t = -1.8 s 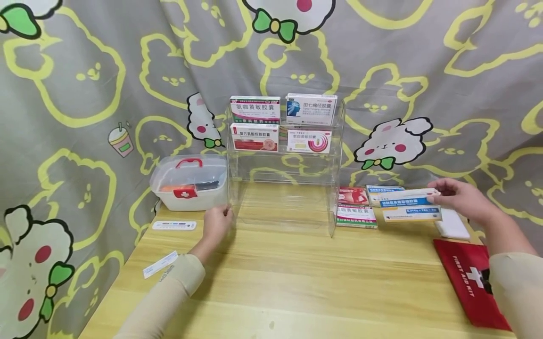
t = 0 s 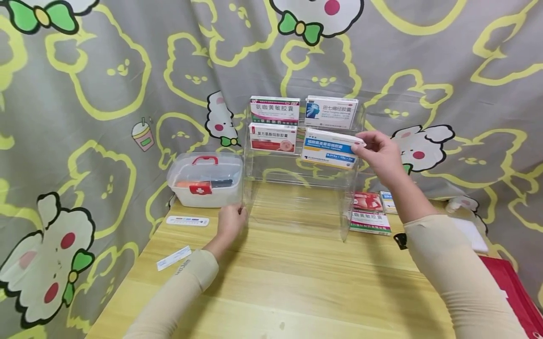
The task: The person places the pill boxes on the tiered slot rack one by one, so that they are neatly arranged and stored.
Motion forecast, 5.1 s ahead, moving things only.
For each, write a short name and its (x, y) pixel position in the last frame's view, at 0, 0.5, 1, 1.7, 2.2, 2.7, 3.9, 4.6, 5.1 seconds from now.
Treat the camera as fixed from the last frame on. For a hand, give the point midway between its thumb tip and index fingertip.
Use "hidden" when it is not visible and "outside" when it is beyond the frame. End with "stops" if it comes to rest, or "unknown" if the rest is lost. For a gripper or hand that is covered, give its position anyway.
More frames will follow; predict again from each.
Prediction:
blue and white pill box: (330, 149) (294, 149) (279, 154) (268, 164) stops
right hand: (357, 142) (317, 142) (297, 146) (285, 158) (287, 154) (293, 153) (383, 197) (381, 223) (385, 226)

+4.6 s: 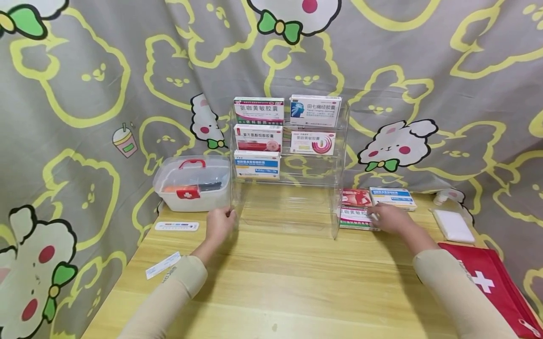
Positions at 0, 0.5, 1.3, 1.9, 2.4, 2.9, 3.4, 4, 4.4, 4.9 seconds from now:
white, pink and green pill box: (358, 218) (360, 223) (364, 224) (385, 200) (356, 160) (325, 151) (315, 149) (308, 165) stops
right hand: (370, 220) (374, 223) (387, 224) (414, 196) (390, 160) (355, 147) (342, 143) (329, 155) (334, 162) (335, 163)

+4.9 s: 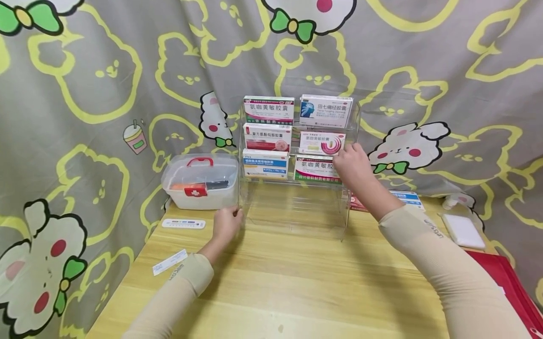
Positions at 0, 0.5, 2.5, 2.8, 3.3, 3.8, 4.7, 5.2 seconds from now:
blue and white pill box: (407, 200) hidden (399, 203) (403, 204) (421, 194) (407, 174) (311, 169) (270, 178)
right hand: (345, 165) (350, 148) (416, 200) (422, 200) (445, 191) (438, 174) (337, 163) (292, 173)

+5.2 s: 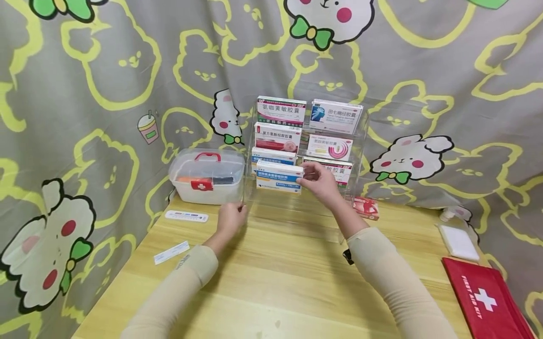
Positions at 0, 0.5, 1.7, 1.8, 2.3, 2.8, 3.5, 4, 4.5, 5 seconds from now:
blue and white pill box: (279, 176) (273, 179) (270, 186) stops
red pill box: (366, 208) (366, 208) (366, 208) (366, 208) (366, 208) (366, 208) (363, 206) (363, 207) (369, 214) (388, 205)
right hand: (300, 173) (292, 178) (290, 179) (296, 176) (353, 150) (383, 172) (374, 199) (371, 207) (381, 218) (406, 201)

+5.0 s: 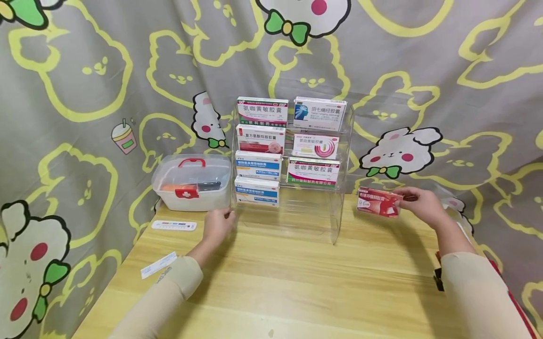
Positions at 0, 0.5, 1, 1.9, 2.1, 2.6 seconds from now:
red pill box: (378, 202) (379, 187) (338, 178) (310, 195) stops
right hand: (397, 197) (404, 183) (362, 174) (325, 189) (324, 192) (328, 196)

